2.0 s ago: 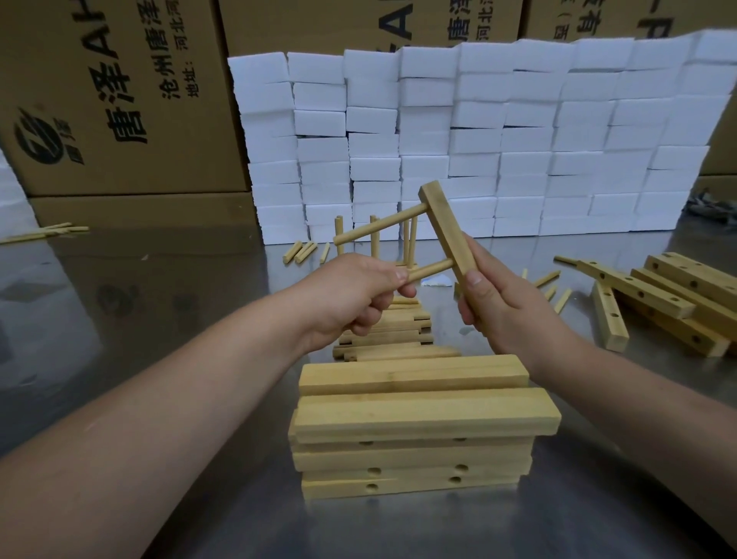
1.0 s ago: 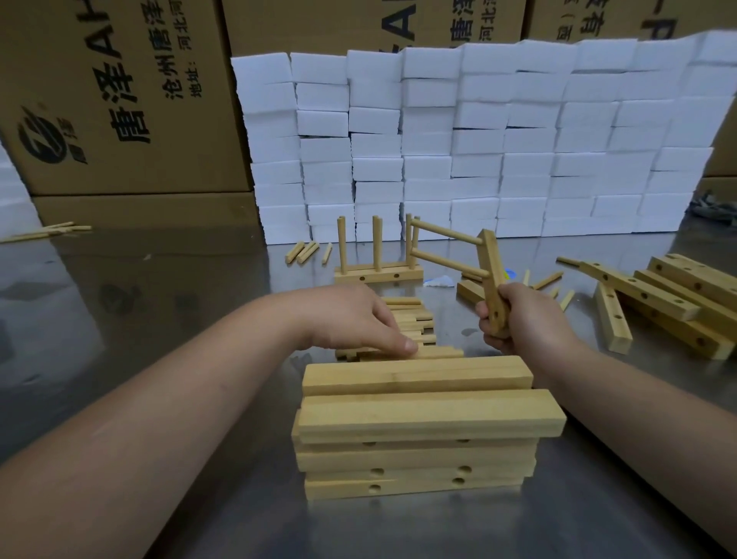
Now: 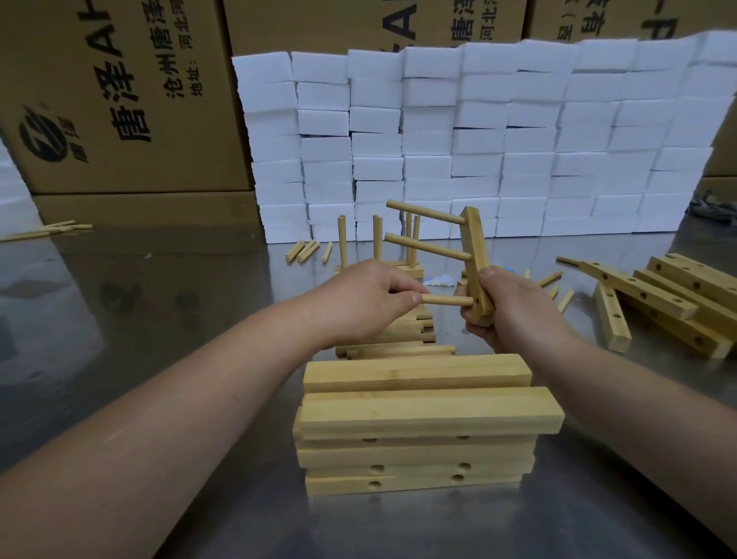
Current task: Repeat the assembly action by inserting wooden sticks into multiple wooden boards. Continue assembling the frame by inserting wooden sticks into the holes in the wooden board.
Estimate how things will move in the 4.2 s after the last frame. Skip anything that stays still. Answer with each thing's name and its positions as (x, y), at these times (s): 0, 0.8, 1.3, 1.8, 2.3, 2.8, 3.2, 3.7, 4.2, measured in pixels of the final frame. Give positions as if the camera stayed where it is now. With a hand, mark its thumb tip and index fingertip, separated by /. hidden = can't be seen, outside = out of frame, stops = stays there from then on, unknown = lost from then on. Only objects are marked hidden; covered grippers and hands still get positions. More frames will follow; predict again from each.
wooden board with a peg: (477, 263) (482, 249) (477, 242) (488, 228) (509, 245) (497, 254) (377, 247) (384, 278) (387, 278)
round wooden stick: (427, 247) (430, 238) (423, 241) (423, 222) (475, 193) (456, 207) (357, 207) (379, 246) (381, 247)
round wooden stick: (435, 299) (444, 294) (444, 299) (439, 287) (413, 221) (397, 237) (308, 225) (343, 250) (344, 248)
left hand: (424, 286)/(437, 289) (438, 281)/(446, 301) (434, 281)/(439, 319) (429, 271)/(430, 303) (407, 232)/(399, 247) (426, 289)/(425, 291) (332, 270)/(333, 275) (350, 287)/(339, 280) (347, 279)/(337, 272)
right hand: (482, 268)/(455, 291) (486, 258)/(465, 275) (482, 251)/(459, 260) (478, 249)/(451, 269) (459, 262)/(454, 259) (444, 275)/(438, 272) (454, 296)/(447, 291) (453, 301)/(442, 299) (451, 300)/(440, 301)

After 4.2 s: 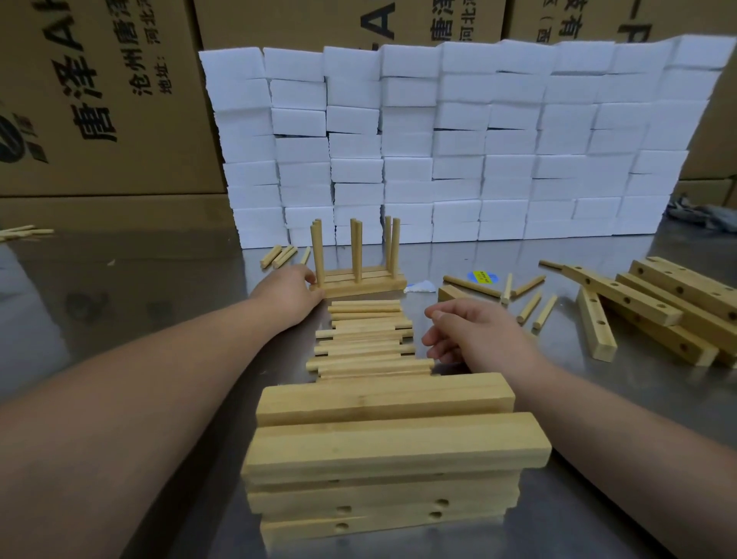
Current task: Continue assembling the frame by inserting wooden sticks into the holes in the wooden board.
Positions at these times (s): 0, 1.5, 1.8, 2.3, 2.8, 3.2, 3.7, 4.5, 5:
drilled wooden board: (386, 398) (386, 398) (386, 398) (386, 398) (389, 395) (386, 398) (372, 266) (339, 318) (334, 315)
drilled wooden board: (398, 445) (398, 445) (398, 445) (398, 445) (398, 445) (404, 466) (403, 554) stops
round wooden stick: (366, 304) (368, 307) (360, 294) (397, 315) (432, 316) (431, 317) (411, 307) (421, 285) (417, 293)
left hand: (324, 286)/(313, 278) (344, 310)/(346, 302) (336, 283)/(341, 289) (377, 299)/(383, 306) (458, 425)/(444, 387) (442, 405)/(430, 385) (386, 223)/(399, 262) (354, 295)/(383, 267) (353, 282)/(374, 262)
right hand: (430, 309)/(418, 310) (427, 313)/(415, 321) (428, 311)/(416, 316) (437, 300)/(420, 309) (441, 300)/(423, 307) (440, 300)/(422, 308) (444, 300)/(427, 310) (463, 285)/(446, 292) (457, 286)/(442, 294)

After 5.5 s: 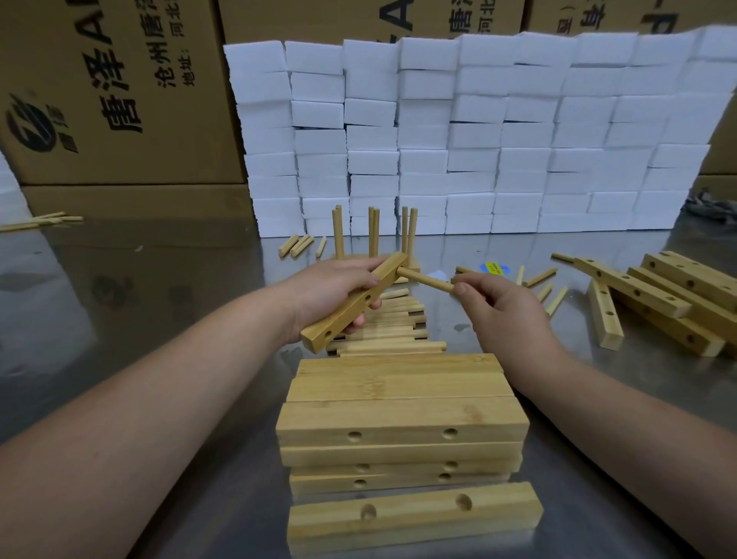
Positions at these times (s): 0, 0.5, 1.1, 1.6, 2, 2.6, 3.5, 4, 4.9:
drilled wooden board: (355, 302) (360, 302) (359, 304) (361, 305) (363, 305) (364, 299) (368, 252) (427, 265) (453, 270)
round wooden stick: (433, 282) (436, 282) (439, 288) (437, 288) (438, 287) (442, 281) (384, 155) (341, 216) (396, 205)
left hand: (376, 272)/(400, 251) (381, 271)/(405, 253) (382, 272)/(409, 254) (396, 273)/(417, 257) (400, 275)/(421, 257) (399, 273)/(416, 248) (379, 227)/(383, 240) (408, 266)/(416, 270) (393, 253)/(398, 268)
right hand: (454, 279)/(442, 283) (451, 286)/(439, 288) (447, 291)/(429, 285) (440, 289)/(430, 288) (446, 284)/(428, 278) (453, 272)/(433, 293) (452, 262)/(429, 273) (450, 265)/(426, 283) (465, 283)/(438, 280)

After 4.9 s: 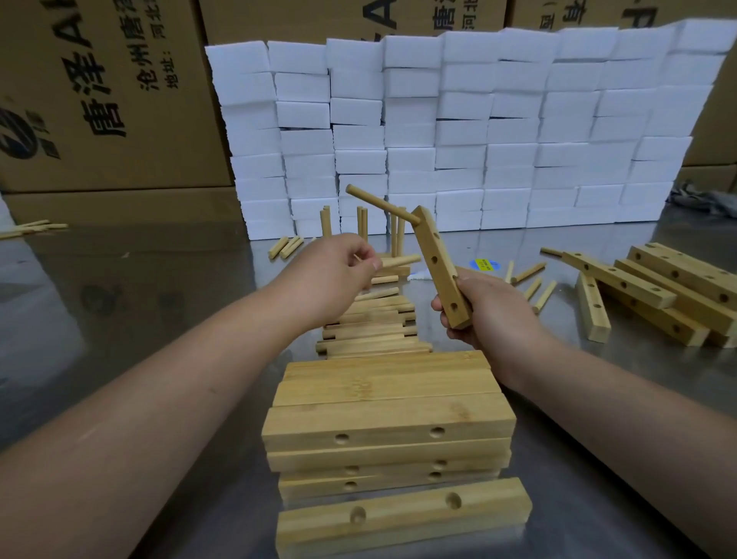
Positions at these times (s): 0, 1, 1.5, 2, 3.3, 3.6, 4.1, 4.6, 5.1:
drilled wooden board: (441, 267) (441, 275) (440, 272) (441, 271) (453, 274) (453, 273) (451, 270) (445, 254) (440, 247)
round wooden stick: (382, 204) (376, 224) (370, 226) (372, 224) (403, 226) (406, 228) (408, 224) (389, 205) (379, 198)
round wooden stick: (391, 263) (405, 272) (406, 269) (407, 270) (404, 262) (403, 263) (402, 259) (391, 241) (383, 237)
round wooden stick: hidden hidden hidden hidden (377, 340) (377, 339) (377, 309) (405, 291) (399, 287)
left hand: (380, 253)/(385, 268) (395, 269)/(412, 266) (393, 263)/(410, 267) (393, 254)/(398, 286) (361, 336)/(361, 341) (361, 336)/(359, 341) (360, 308)/(362, 316) (391, 281)/(396, 294) (406, 281)/(414, 292)
right hand: (453, 280)/(427, 278) (437, 271)/(419, 251) (437, 273)/(412, 247) (439, 270)/(419, 244) (454, 295)/(439, 288) (444, 294)/(438, 295) (442, 281)/(428, 282) (446, 261)/(425, 272) (438, 256)/(416, 267)

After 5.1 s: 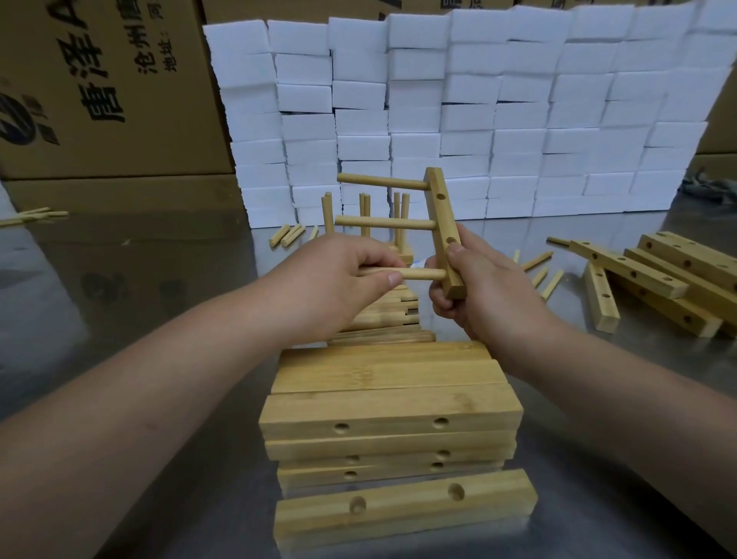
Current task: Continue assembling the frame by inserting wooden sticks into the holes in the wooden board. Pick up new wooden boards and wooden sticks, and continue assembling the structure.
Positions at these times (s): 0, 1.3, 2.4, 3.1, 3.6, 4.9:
drilled wooden board: (444, 233) (440, 223) (389, 227) (394, 253) (366, 263) (375, 259)
round wooden stick: (382, 181) (402, 132) (418, 145) (441, 209) (409, 225) (412, 221)
round wooden stick: (386, 222) (378, 200) (359, 179) (396, 215) (364, 226) (370, 224)
round wooden stick: (402, 273) (376, 274) (311, 211) (355, 220) (328, 224) (332, 223)
left hand: (410, 268)/(418, 278) (380, 256)/(390, 263) (336, 252)/(337, 247) (361, 253)/(352, 241) (327, 260)/(321, 250) (341, 255)/(329, 261)
right hand: (442, 242)/(420, 253) (434, 239)/(426, 249) (441, 278)/(431, 288) (434, 282)/(425, 294) stops

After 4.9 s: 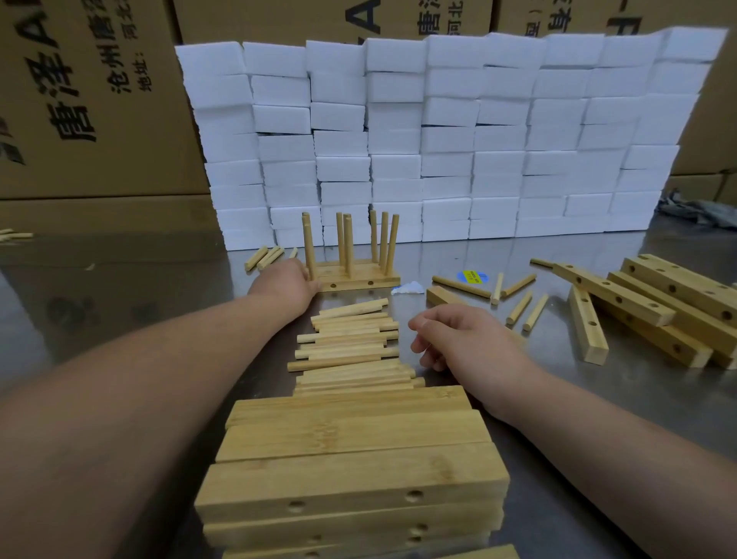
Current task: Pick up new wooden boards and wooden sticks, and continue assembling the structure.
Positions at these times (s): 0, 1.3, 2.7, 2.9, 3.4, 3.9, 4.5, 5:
drilled wooden board: (348, 402) (348, 402) (343, 401) (345, 391) (348, 343) (451, 303) (444, 320) (442, 322)
drilled wooden board: (351, 482) (351, 482) (355, 475) (350, 476) (338, 491) stops
round wooden stick: (354, 307) (354, 307) (354, 307) (354, 307) (348, 305) (344, 303) (351, 297) (365, 282)
left hand: (319, 279)/(307, 286) (326, 300)/(339, 305) (317, 309)/(333, 316) (319, 310)/(332, 319) (319, 327)/(318, 344) (326, 305)/(338, 309) (329, 299)/(328, 303) (333, 296)/(340, 300)
right hand: (413, 312)/(403, 326) (412, 317)/(401, 332) (348, 493)/(288, 372) (345, 494)/(288, 374) (318, 400)/(325, 385) (437, 268)/(417, 297) (429, 287)/(413, 316) (438, 299)/(415, 312)

